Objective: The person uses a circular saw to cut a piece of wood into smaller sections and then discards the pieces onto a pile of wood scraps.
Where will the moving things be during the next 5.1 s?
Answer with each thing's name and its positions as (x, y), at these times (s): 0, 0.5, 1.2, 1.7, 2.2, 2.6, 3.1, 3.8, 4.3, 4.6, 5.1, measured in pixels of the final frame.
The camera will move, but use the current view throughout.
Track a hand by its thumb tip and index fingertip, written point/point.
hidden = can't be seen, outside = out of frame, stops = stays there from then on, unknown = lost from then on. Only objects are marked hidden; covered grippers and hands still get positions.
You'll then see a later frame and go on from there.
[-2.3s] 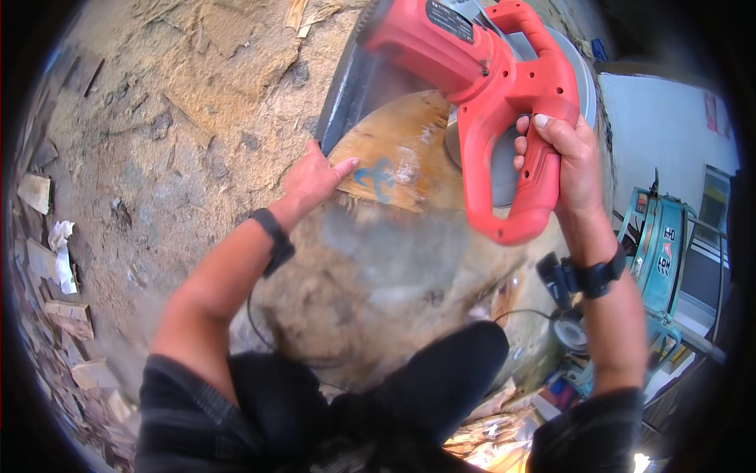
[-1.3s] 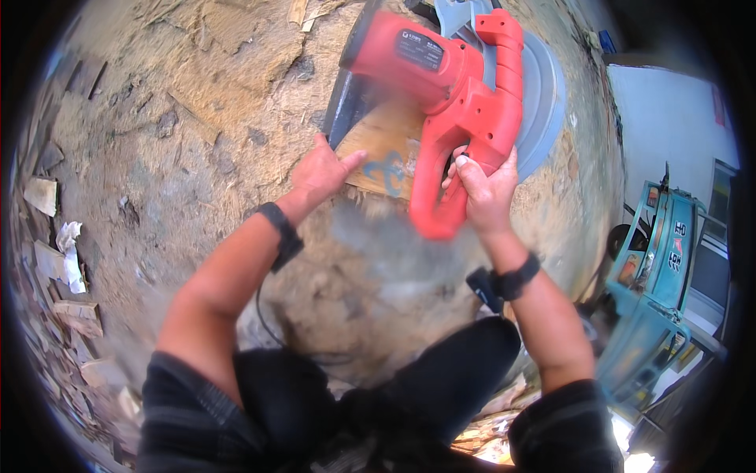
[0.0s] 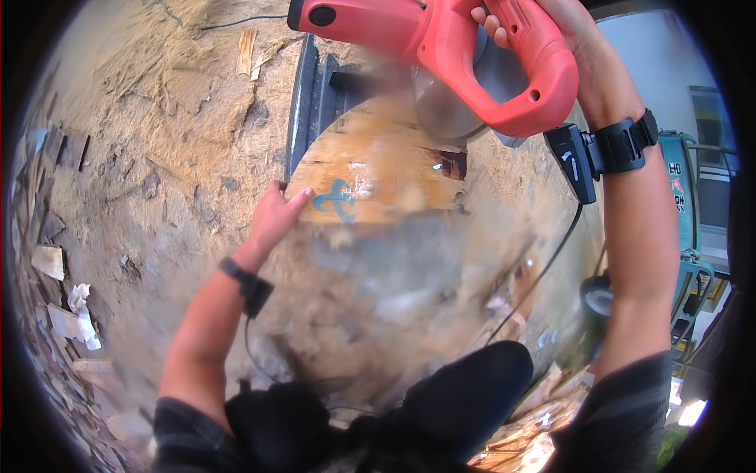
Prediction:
red circular chop saw: (455, 35) (466, 64) (460, 62) (451, 73) (437, 73) (433, 68) (425, 72) (422, 74) (416, 82) (407, 95) (399, 109)
half-round plywood piece with blue mark: (378, 168) (356, 187) (355, 172) (354, 175) (351, 173) (350, 169) (345, 170) (348, 170) (343, 171) (341, 173) (331, 180)
left hand: (310, 190)/(286, 191) (273, 227)/(262, 229) (283, 180)/(277, 187) (279, 186)/(276, 189) (276, 181)/(269, 187) (280, 179)/(275, 186) stops
right hand: outside (518, 4)/(465, 4) (520, 3)/(470, 0) (495, 3)/outside (488, 27)/(456, 7) (489, 41)/(451, 13) (480, 60)/(461, 70) (458, 61)/(450, 70) (452, 74)/(443, 76) (437, 101)/(435, 97) (406, 144)/(421, 124)

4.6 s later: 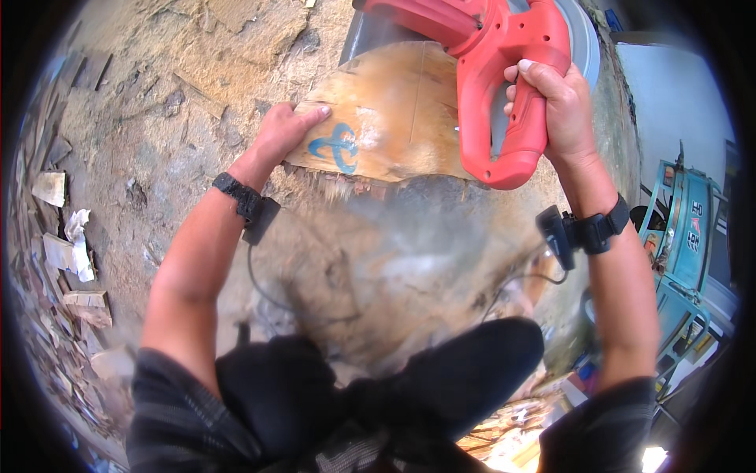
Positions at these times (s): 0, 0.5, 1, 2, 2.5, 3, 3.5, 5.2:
red circular chop saw: (494, 47) (476, 60) (477, 62) (562, 17) (571, 28) (552, 28) (532, 25) (535, 39)
half-round plywood piece with blue mark: (390, 116) (379, 120) (380, 119) (428, 115) (473, 123) (467, 121) (459, 121) (450, 109)
left hand: (328, 109)/(309, 120) (329, 110)/(311, 118) (326, 111)/(308, 118) (347, 117)/(328, 119) (422, 109)/(395, 109) (428, 110)/(401, 108) (429, 111)/(402, 111) (403, 116)/(406, 98)
right hand: (526, 62)/(520, 59) (479, 96)/(493, 82) (458, 105)/(483, 84) (635, 5)/outside outside (602, 22)/outside (588, 30)/(565, 30) (577, 21)/(558, 26)

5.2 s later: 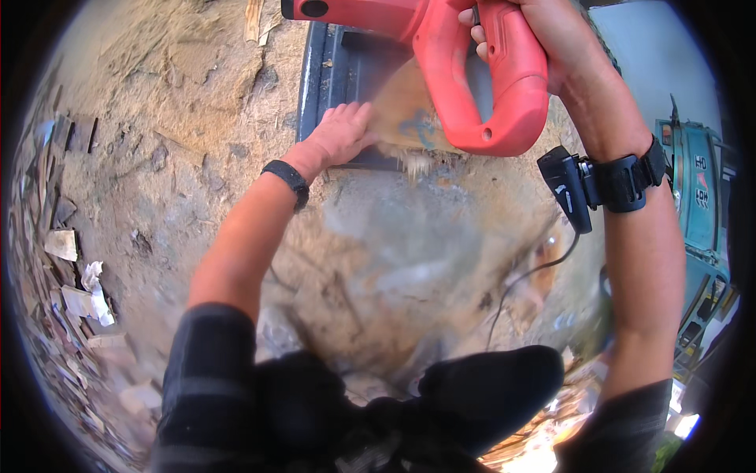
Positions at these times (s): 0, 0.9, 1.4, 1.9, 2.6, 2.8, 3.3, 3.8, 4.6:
red circular chop saw: (443, 30) (483, 63) (451, 9) outside (450, 25) stops
half-round plywood piece with blue mark: (413, 116) (383, 122) (422, 114) (449, 105) (445, 104) (440, 103) (475, 140) (606, 189) (476, 157)
left hand: (369, 133)/(370, 115) (369, 116)/(364, 101) (393, 124)/(386, 92) (392, 127)/(380, 95) (354, 113)/(339, 114) (375, 122)/(360, 121) (459, 158)/(433, 153) (672, 277)/(627, 245) (280, 187)/(258, 188)
right hand: outside/(474, 4) (598, 155)/(621, 99) (479, 66)/outside unknown

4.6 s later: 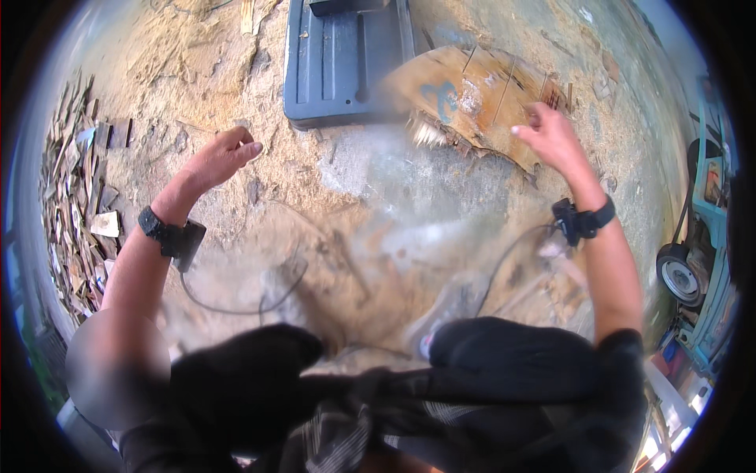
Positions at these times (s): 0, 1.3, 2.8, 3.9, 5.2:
half-round plywood piece with blue mark: (478, 101) (579, 67) (616, 78) (637, 93) (610, 76)
left hand: (260, 145)/(249, 151) (238, 178)/(231, 182) (245, 176)/(238, 178) (251, 179)/(244, 177) (256, 182)/(245, 180)
right hand: (516, 127)/(530, 108) (623, 100)/(618, 63) (657, 113)/(659, 93) (669, 138)/(674, 128) (652, 119)/(653, 95)

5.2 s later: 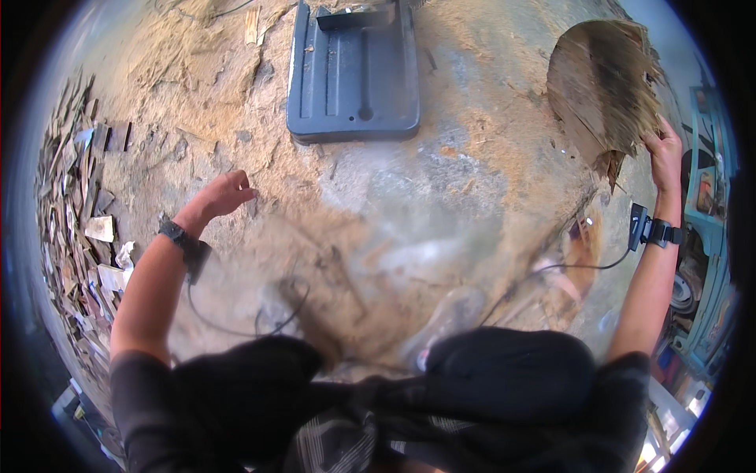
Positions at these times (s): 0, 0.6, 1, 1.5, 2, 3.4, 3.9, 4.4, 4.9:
half-round plywood piece with blue mark: (602, 92) (504, 63) (483, 115) (473, 118) (470, 119) (442, 88) (447, 86) (449, 88) (450, 96)
left hand: (255, 195)/(244, 192) (244, 197)/(236, 194) (252, 199)/(242, 197) (352, 119)/(343, 114) (401, 90)/(377, 98) (368, 110)/(346, 108) (369, 119)/(351, 118) (376, 122)/(358, 122) (370, 122)/(358, 123)
right hand: (644, 132)/(645, 108) (543, 98)/(539, 74) (456, 166)/(458, 146) (541, 183)/(548, 184) (535, 166)/(531, 174) (596, 92)/(591, 82) unknown

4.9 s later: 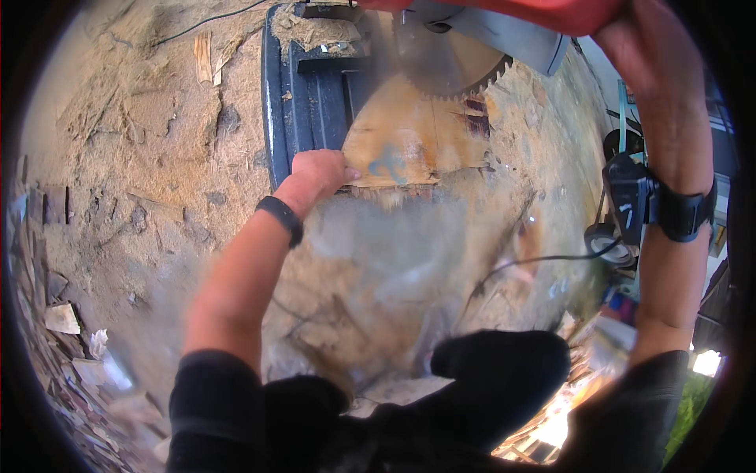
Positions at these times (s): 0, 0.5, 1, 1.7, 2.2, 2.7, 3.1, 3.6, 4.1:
red circular chop saw: (478, 18) (432, 17) (433, 23) (431, 27) (427, 44) (429, 54) (428, 59) (410, 77) (391, 91)
half-round plywood piece with blue mark: (419, 136) (405, 145) (404, 145) (404, 147) (396, 145) (395, 146) (391, 145) (377, 154) (359, 154)

